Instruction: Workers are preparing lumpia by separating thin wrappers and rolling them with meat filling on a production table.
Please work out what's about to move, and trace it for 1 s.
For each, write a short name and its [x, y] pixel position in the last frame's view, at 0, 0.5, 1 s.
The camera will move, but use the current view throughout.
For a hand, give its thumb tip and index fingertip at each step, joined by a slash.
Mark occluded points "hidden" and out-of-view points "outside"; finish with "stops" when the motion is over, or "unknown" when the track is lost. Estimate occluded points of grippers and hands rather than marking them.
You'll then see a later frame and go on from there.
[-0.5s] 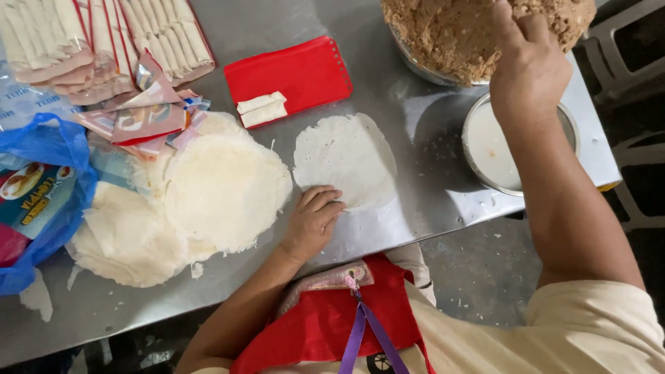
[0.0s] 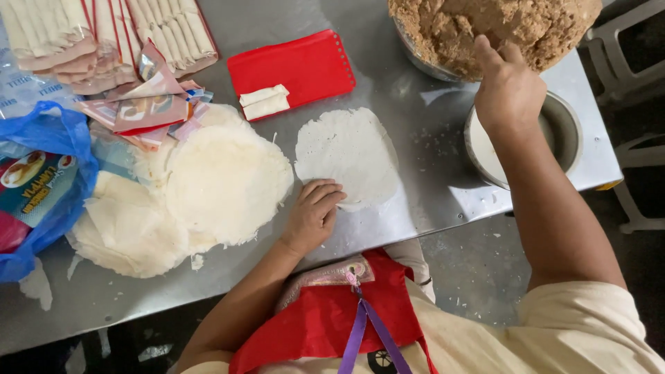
right hand: [498, 77]/[483, 35] [488, 87]/[476, 49] [488, 85]/[476, 47]

